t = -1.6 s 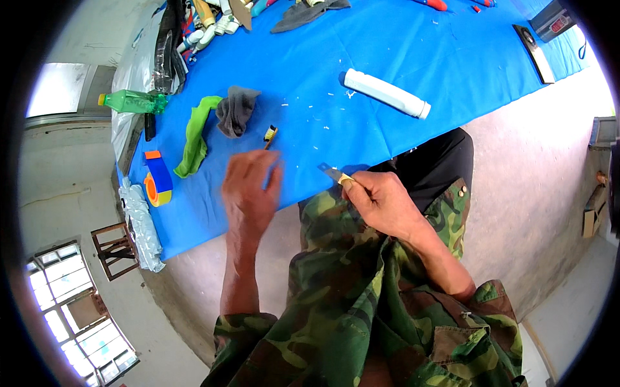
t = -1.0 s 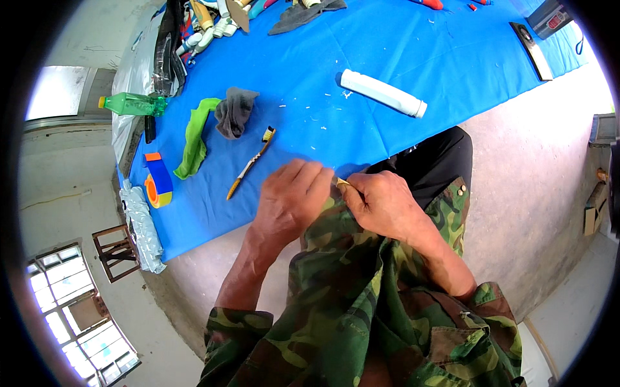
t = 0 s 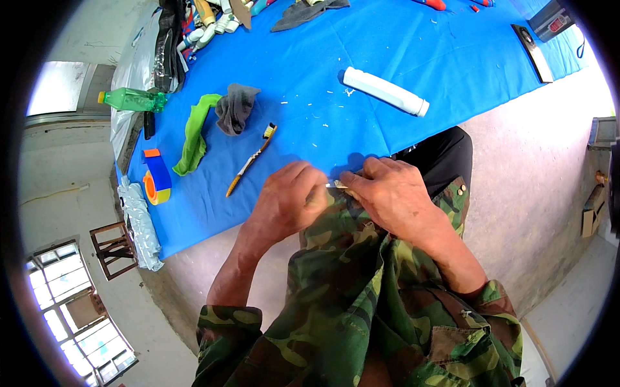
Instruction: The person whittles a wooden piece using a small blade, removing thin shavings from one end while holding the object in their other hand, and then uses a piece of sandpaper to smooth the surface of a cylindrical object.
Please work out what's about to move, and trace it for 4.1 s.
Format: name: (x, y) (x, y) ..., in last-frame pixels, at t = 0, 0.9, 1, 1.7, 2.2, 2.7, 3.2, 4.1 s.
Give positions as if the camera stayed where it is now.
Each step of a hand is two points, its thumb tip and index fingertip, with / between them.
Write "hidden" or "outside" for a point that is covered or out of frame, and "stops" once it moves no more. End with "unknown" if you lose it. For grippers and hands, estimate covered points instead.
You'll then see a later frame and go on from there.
small blade with yellow taped handle: (340, 186) (385, 155) (390, 152) (406, 144) (418, 139) (455, 87) (463, 84) (451, 189)
yellow and black toothbrush: (251, 161) (251, 161) (251, 161) (251, 161) (251, 161) (255, 158) (251, 154) (246, 137)
left hand: (316, 185)/(318, 184) (287, 150)/(291, 152) (288, 145)/(293, 147) (491, 136)/(495, 116) (342, 158)/(340, 148) (252, 171)/(243, 165) (248, 170)/(244, 169) (242, 143)/(240, 145)
right hand: (363, 194)/(351, 178) (384, 161)/(372, 158) (391, 158)/(376, 156) (418, 155)/(406, 157) (422, 145)/(407, 135) (449, 90)/(443, 88) (455, 85)/(451, 83) (459, 180)/(455, 158)

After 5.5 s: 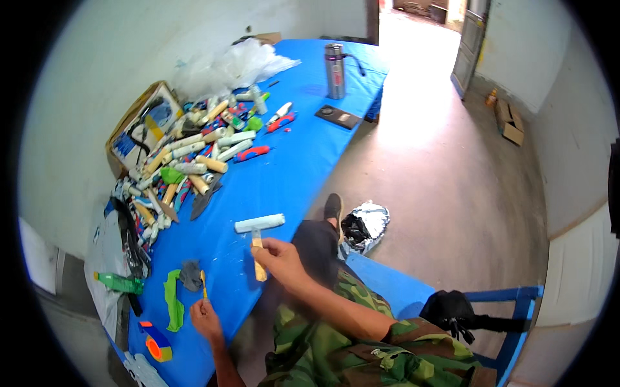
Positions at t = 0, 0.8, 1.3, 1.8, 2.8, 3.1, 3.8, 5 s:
small blade with yellow taped handle: (259, 255) (252, 272) (241, 275) (235, 277) (246, 271) stops
white cylindrical handle: (260, 223) (260, 223) (260, 223) (261, 222) (268, 273) stops
left hand: (204, 301)/(204, 303) (224, 301)/(217, 295) (242, 287)/(242, 285) (234, 287)/(235, 285) (242, 274)/(244, 276) (241, 273)/(244, 270) stops
right hand: (254, 249)/(251, 249) (250, 266)/(250, 267) (261, 251)/(263, 247) (270, 229)/(265, 214) (264, 274)/(261, 272) (265, 271)/(260, 270) (263, 276)/(259, 274) (263, 277)/(261, 279)

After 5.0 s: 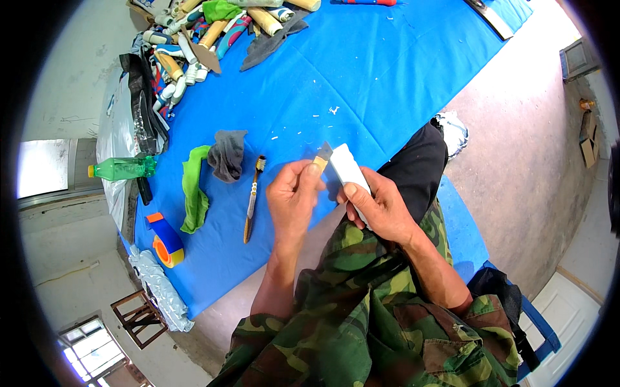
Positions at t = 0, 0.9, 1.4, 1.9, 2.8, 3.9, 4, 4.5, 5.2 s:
small blade with yellow taped handle: (320, 164) (281, 113) (284, 113) (289, 116) (291, 119) (282, 117) (284, 116) (288, 120) (281, 118)
white cylindrical handle: (352, 178) (313, 120) (315, 121) (315, 122) hidden (311, 125) stops
left hand: (313, 166)/(317, 167) (272, 114)/(283, 119) (279, 114)/(287, 119) (282, 116)/(290, 122) (284, 119)/(292, 125) (279, 119)/(287, 123) (277, 117)/(286, 123) (283, 121)/(290, 126) (276, 119)/(285, 124)
right hand: (348, 187)/(338, 185) (302, 125)/(304, 127) (306, 124)/(306, 122) (305, 126)/(306, 123) unknown

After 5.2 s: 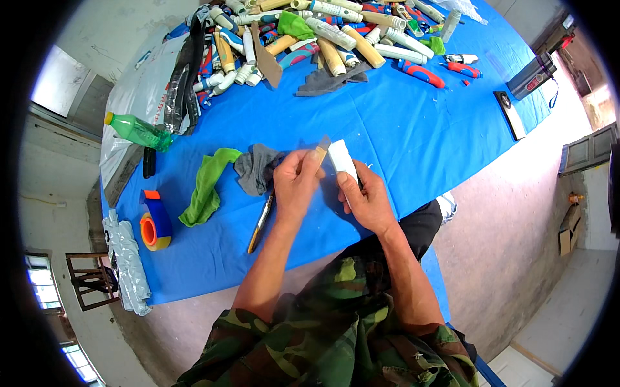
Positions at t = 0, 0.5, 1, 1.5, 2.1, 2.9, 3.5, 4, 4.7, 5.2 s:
small blade with yellow taped handle: (320, 154) (326, 160) (329, 164) (323, 161) (327, 164) (328, 166) (320, 157) (322, 160) (325, 163) (318, 156)
left hand: (316, 154)/(320, 160) (319, 159)/(322, 164) (321, 164)/(324, 168) (319, 163)/(321, 168) (321, 163)/(323, 168) (322, 166)/(323, 170) (315, 158)/(317, 163) unknown

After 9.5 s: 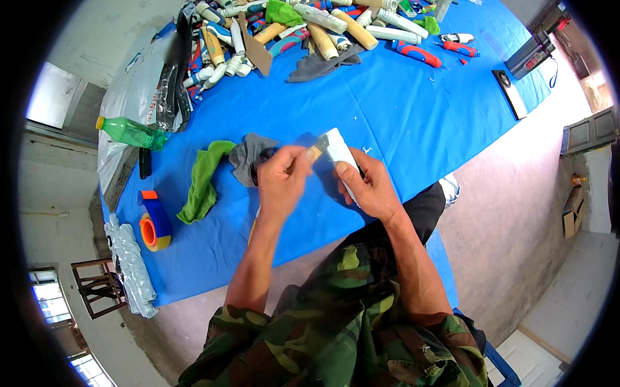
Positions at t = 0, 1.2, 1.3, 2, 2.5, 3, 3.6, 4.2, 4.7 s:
small blade with yellow taped handle: (315, 152) (313, 156) (306, 167) (325, 169) stops
left hand: (307, 153)/(307, 156) (310, 159)/(307, 158) (314, 163)/(307, 157) (321, 172)/(320, 172) (321, 171)/(324, 180) stops
right hand: (338, 162)/(331, 162) (338, 164)/(333, 154) (338, 165)/(333, 148) (337, 171)/(331, 152) stops

